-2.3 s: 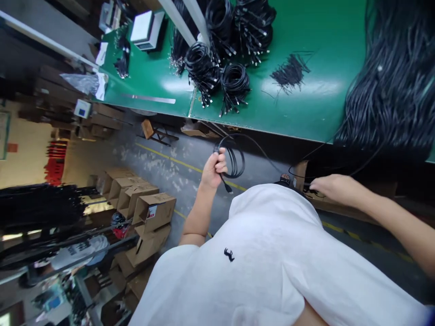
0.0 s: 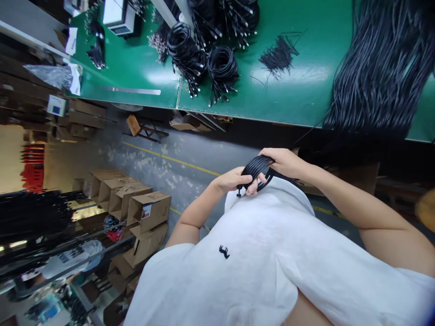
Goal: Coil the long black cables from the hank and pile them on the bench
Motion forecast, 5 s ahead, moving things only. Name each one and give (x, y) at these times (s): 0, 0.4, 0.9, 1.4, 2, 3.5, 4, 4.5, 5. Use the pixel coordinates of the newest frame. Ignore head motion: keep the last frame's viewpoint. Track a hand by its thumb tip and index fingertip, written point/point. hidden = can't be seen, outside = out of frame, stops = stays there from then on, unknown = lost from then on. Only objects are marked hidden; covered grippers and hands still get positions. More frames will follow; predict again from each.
black cable: (258, 170) (265, 172) (269, 167) (269, 165) (232, 152) (246, 102) (250, 89) (270, 76) (242, 96)
black twist tie: hidden hidden hidden hidden hidden (295, 56) (306, 48) (258, 84) (230, 92)
left hand: (253, 178)/(261, 184) (259, 175)/(262, 175) (262, 154)/(261, 173) (265, 157)/(265, 167) (205, 147)/(208, 156) (241, 98)/(243, 111) (244, 85)/(251, 98) (266, 64)/(265, 85) (234, 87)/(236, 100)
right hand: (266, 162)/(258, 163) (266, 164)/(265, 165) (267, 162)/(262, 159) (268, 161)/(265, 162) (244, 179)/(240, 175) (294, 58)/(294, 62) (306, 51)/(309, 54) (257, 87)/(255, 96) (236, 99)/(238, 106)

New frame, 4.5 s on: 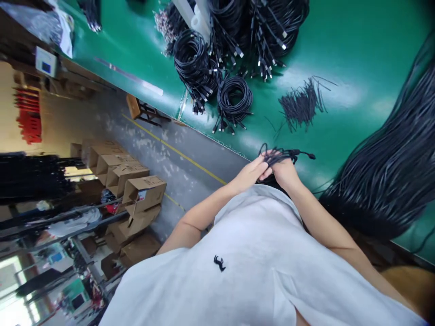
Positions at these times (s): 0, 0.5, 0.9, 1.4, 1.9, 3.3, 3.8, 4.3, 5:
black cable: (279, 158) (244, 169) (239, 175) (236, 172) (242, 180) (244, 177) (249, 172) (254, 150) (257, 138)
black twist tie: (266, 151) (233, 160) (236, 169) hidden hidden hidden hidden hidden hidden
left hand: (275, 164)/(270, 172) (236, 168)/(237, 171) (236, 173)/(238, 177) (247, 183)/(246, 189) (254, 184)/(251, 185) (250, 157)/(248, 154) (250, 160)/(250, 158) (255, 151)/(256, 149) (234, 126)/(245, 125)
right hand: (263, 158)/(260, 160) (237, 170)/(239, 169) (240, 172)/(243, 173) (247, 185)/(245, 183) (252, 183)/(253, 180) (248, 157)/(249, 158) (252, 161)/(250, 159) (250, 151)/(254, 159) unknown

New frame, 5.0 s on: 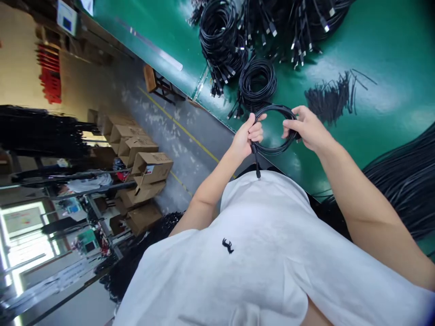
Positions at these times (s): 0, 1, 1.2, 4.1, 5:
black cable: (274, 129) (252, 67) (257, 70) (254, 94) (254, 94)
black cable: hidden hidden hidden (239, 216) (224, 207)
left hand: (253, 112)/(265, 113) (249, 54)/(255, 54) (252, 77)/(256, 63) (232, 211)/(235, 214) (217, 209)/(225, 204)

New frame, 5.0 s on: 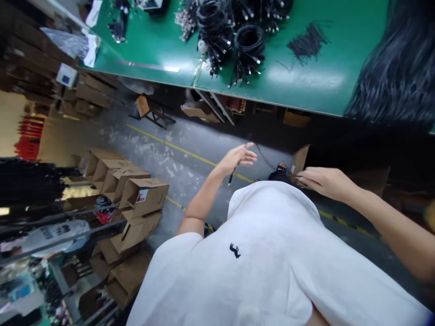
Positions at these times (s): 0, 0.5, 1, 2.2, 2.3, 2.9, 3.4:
black cable: (253, 145) (277, 162) (246, 143) (249, 137) (263, 144) (281, 151) (250, 134)
left hand: (246, 147)/(252, 144) (279, 160)/(285, 166) (232, 126)/(241, 125) (247, 125)/(254, 131) (264, 131)/(265, 141) (283, 141)/(286, 151) (235, 124)/(244, 120)
right hand: (303, 180)/(302, 183) (294, 146)/(289, 150) (307, 171)/(307, 176) (308, 166)/(313, 171) (287, 167)/(290, 170) (295, 137)/(296, 145) (307, 164)/(310, 170)

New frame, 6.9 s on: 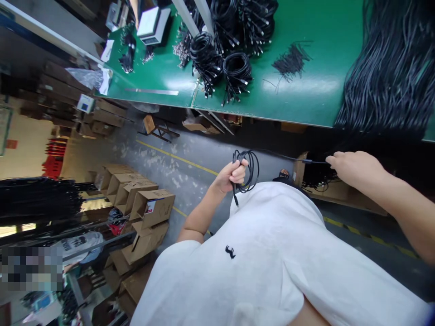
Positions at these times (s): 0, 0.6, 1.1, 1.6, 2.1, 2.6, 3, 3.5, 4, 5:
black cable: (246, 170) (287, 178) (294, 174) (262, 171) (260, 170) (258, 169) (256, 165) (261, 170) (253, 164) (256, 167)
left hand: (242, 160)/(246, 165) (281, 178)/(287, 177) (302, 173)/(308, 179) (265, 147)/(270, 151) (266, 160)/(273, 170) (247, 152)/(255, 158) (264, 162)/(265, 173) (253, 158)/(256, 168) (261, 165)/(264, 171) (267, 174)/(268, 180)
right hand: (334, 163)/(332, 165) (299, 169)/(287, 170) (309, 172)/(305, 158) unknown

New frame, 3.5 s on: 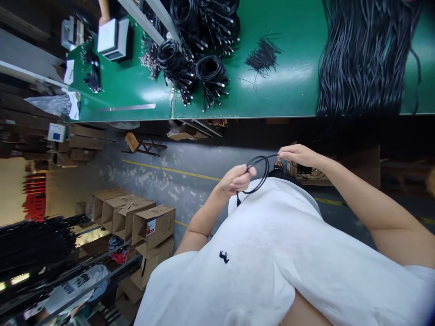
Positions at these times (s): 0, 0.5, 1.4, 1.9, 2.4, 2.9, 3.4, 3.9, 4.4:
black cable: (256, 174) (247, 170) (250, 171) (251, 176) (221, 164) (255, 173) (229, 168) (246, 176) (219, 164)
left hand: (245, 163)/(250, 174) (255, 171)/(260, 175) (263, 177)/(265, 182) (251, 173)/(257, 181) (208, 156)/(210, 144) (250, 179)/(257, 187) (239, 167)/(244, 163) (232, 167)/(242, 160) (195, 160)/(196, 149)
right hand: (280, 156)/(282, 162) (267, 174)/(270, 179) (272, 171)/(274, 177) (271, 167)/(275, 169) unknown

